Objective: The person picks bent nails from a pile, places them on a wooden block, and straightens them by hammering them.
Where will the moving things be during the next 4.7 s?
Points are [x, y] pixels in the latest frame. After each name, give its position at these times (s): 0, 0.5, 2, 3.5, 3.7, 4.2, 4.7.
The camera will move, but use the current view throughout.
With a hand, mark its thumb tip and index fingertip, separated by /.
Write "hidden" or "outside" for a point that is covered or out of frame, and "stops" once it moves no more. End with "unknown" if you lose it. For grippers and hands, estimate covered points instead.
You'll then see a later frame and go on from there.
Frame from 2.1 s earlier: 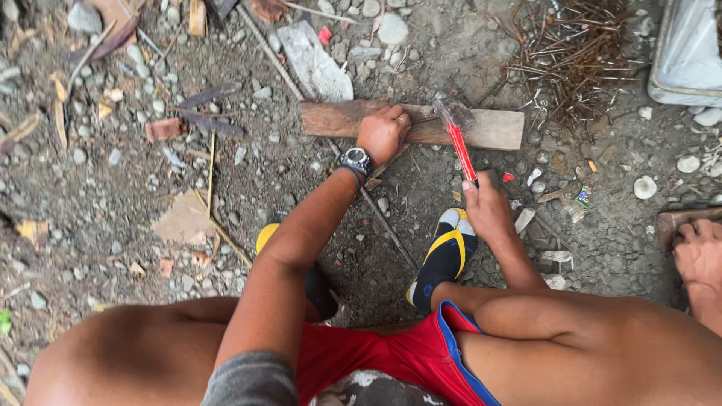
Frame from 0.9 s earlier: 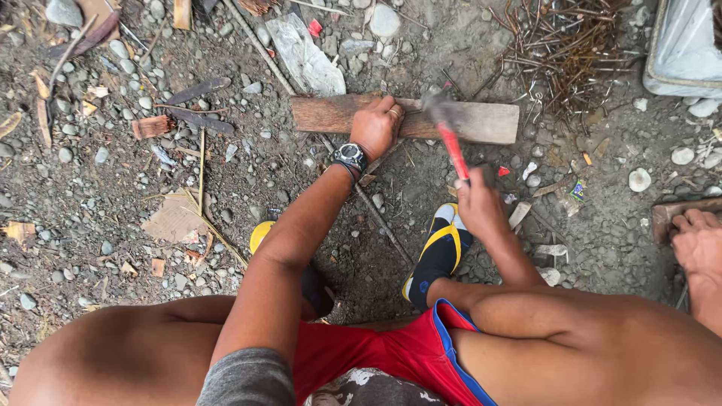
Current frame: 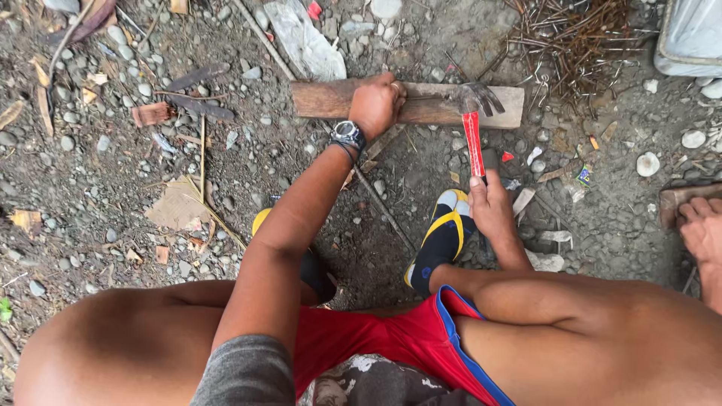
red-handled claw hammer: [474, 141] [496, 127] [478, 137] [471, 162] [468, 161] [467, 164] [517, 136]
rusty nail: [425, 97] [426, 94] [429, 97] [422, 99] [445, 78] hidden hidden
left hand: [402, 98]/[398, 98] [402, 100]/[399, 97] [406, 100]/[404, 98] [401, 108]/[396, 106] [426, 86]/[422, 85] [563, 7]/outside [456, 60]/[452, 55]
right hand: [473, 178]/[472, 183] [489, 163]/[492, 155] [481, 177]/[484, 177] [464, 194]/[460, 201] [462, 194]/[461, 200] [459, 194]/[461, 197] [506, 176]/[506, 174]

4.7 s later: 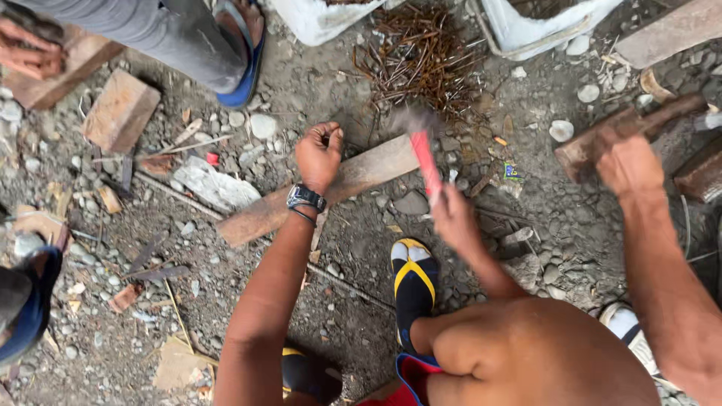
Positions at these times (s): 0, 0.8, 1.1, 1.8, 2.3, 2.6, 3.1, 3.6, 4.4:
red-handled claw hammer: [426, 161] [442, 98] [422, 108] [431, 167] [423, 204] stops
pile of rusty nails: [420, 60] [420, 60] [390, 75] [406, 74] stops
rusty nail: hidden hidden hidden hidden hidden hidden [331, 64] [315, 162] hidden
left hand: [337, 134]/[334, 131] [308, 183]/[303, 181] [310, 187]/[308, 184] [305, 154]/[301, 149] [375, 81]/[375, 68] [385, 75]/[383, 68] [335, 76]/[336, 72] [304, 161]/[308, 154] [419, 3]/[422, 13]
right hand: [436, 199]/[437, 196] [440, 129]/[450, 114] [422, 144]/[430, 131] [432, 205]/[436, 198] [419, 239]/[422, 231] [418, 238]/[422, 234] [419, 236]/[421, 229] stops

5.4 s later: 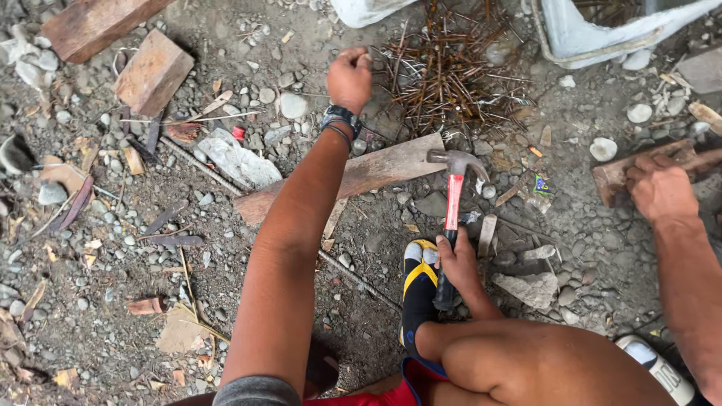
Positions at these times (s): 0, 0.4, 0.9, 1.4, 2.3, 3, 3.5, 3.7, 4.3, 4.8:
red-handled claw hammer: [453, 209] [450, 208] [454, 204] [454, 204] [454, 204] [471, 209] [474, 210] [439, 216] [430, 222] [397, 211]
rusty nail: hidden hidden hidden [375, 74] [286, 174] [353, 171] [350, 173] [352, 173] [356, 176] [367, 176]
left hand: [365, 54]/[363, 50] [393, 76]/[388, 72] [399, 78]/[389, 74] [372, 93]/[369, 96] [286, 189]/[283, 188] [343, 191]/[341, 186] [338, 196]/[336, 193] [339, 192]/[336, 192] [342, 191]/[340, 188] [346, 184]/[346, 184]
right hand: [439, 238]/[444, 234] [435, 239]/[443, 239] [493, 26]/[498, 28] [489, 14]/[494, 12] outside [460, 235]/[469, 223] [477, 238]/[481, 225] [452, 243]/[457, 231] [445, 245]/[446, 236] [428, 229]/[431, 215]

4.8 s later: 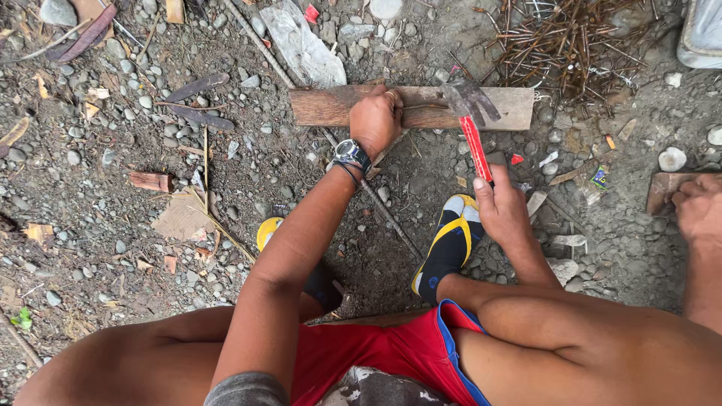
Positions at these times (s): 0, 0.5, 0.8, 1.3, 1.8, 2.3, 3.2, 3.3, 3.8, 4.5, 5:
red-handled claw hammer: [475, 148] [464, 151] [483, 143] [493, 156] [465, 158] [461, 147] [479, 151] [478, 150] [499, 136] [478, 150] [468, 152]
rusty nail: [422, 106] [419, 106] [423, 103] [426, 103] [420, 109] [420, 109] [429, 105] [427, 106] [426, 107] [421, 110] [424, 120]
left hand: [396, 108]/[396, 107] [396, 109]/[398, 107] [394, 111]/[396, 111] [398, 108]/[398, 108] [397, 113]/[400, 110] [399, 112]/[399, 111] [405, 107]/[404, 105] [404, 109]/[401, 111] [401, 109]/[400, 109] [400, 127]/[394, 127] [416, 143]/[414, 149]
right hand: [480, 181]/[484, 168] [469, 183]/[473, 169] [483, 181]/[489, 166] [486, 183]/[490, 178] [469, 180]/[478, 174] [471, 179]/[477, 170] [482, 183]/[484, 185] [480, 183]/[485, 182] [495, 171]/[497, 169] [480, 183]/[482, 186] [475, 184]/[477, 178]

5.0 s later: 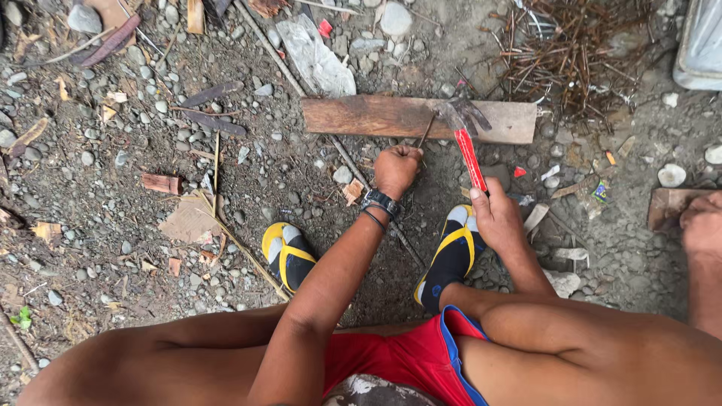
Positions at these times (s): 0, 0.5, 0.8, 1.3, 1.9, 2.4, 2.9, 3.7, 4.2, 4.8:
red-handled claw hammer: [469, 159] [484, 146] [465, 153] [464, 154] [475, 149] [471, 152] [454, 154] [454, 158] [520, 144] [457, 156]
rusty nail: [426, 130] [430, 122] [428, 125] [425, 124] [427, 117] [426, 113] [422, 121] [422, 122] [423, 115] [419, 121]
left hand: [418, 151]/[416, 157] [421, 144]/[421, 149] [421, 143]/[419, 148] [419, 143]/[420, 150] [419, 138]/[421, 145] [417, 135]/[421, 140] [419, 139]/[420, 141] [418, 141]/[420, 148] [411, 139]/[419, 146] [407, 136]/[418, 142]
right hand: [475, 191]/[477, 186] [489, 182]/[490, 175] [470, 181]/[478, 174] [466, 181]/[473, 174] [480, 183]/[482, 181] [474, 184]/[479, 181] [461, 182]/[471, 181] [462, 187]/[469, 190] [511, 177]/[506, 166] [462, 183]/[470, 181]

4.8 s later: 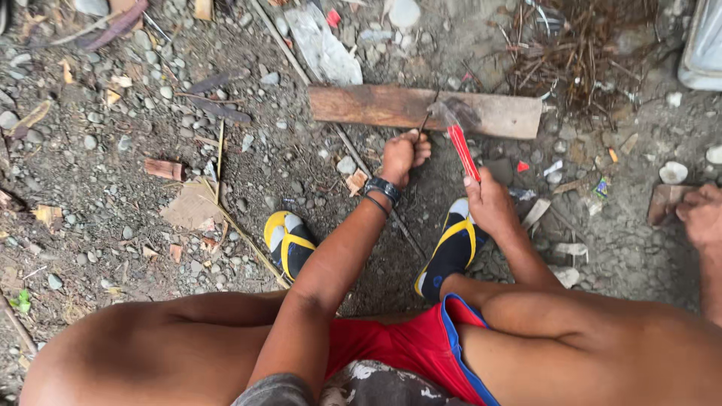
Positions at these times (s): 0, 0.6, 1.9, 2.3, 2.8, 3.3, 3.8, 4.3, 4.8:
red-handled claw hammer: [464, 152] [478, 148] [475, 166] [478, 166] [479, 168] [480, 162] [483, 159] [473, 157] [458, 148]
rusty nail: [426, 117] [432, 114] outside hidden hidden hidden hidden hidden hidden
rusty nail: hidden hidden hidden hidden hidden [441, 108] [417, 113] stops
left hand: [414, 132]/[425, 138] [425, 138]/[425, 142] [611, 18]/[602, 6] [540, 60]/[535, 59] [549, 62]/[535, 59] [420, 105]/[405, 98] [406, 146]/[400, 134] [404, 133]/[398, 133] [406, 131]/[398, 133]
right hand: [468, 179]/[475, 178] [481, 178]/[482, 183] [471, 194]/[475, 193] [474, 194]/[474, 194] [476, 193]/[472, 196] [474, 190]/[471, 195] [476, 187]/[473, 193] [473, 187]/[479, 184] [464, 178]/[473, 171]

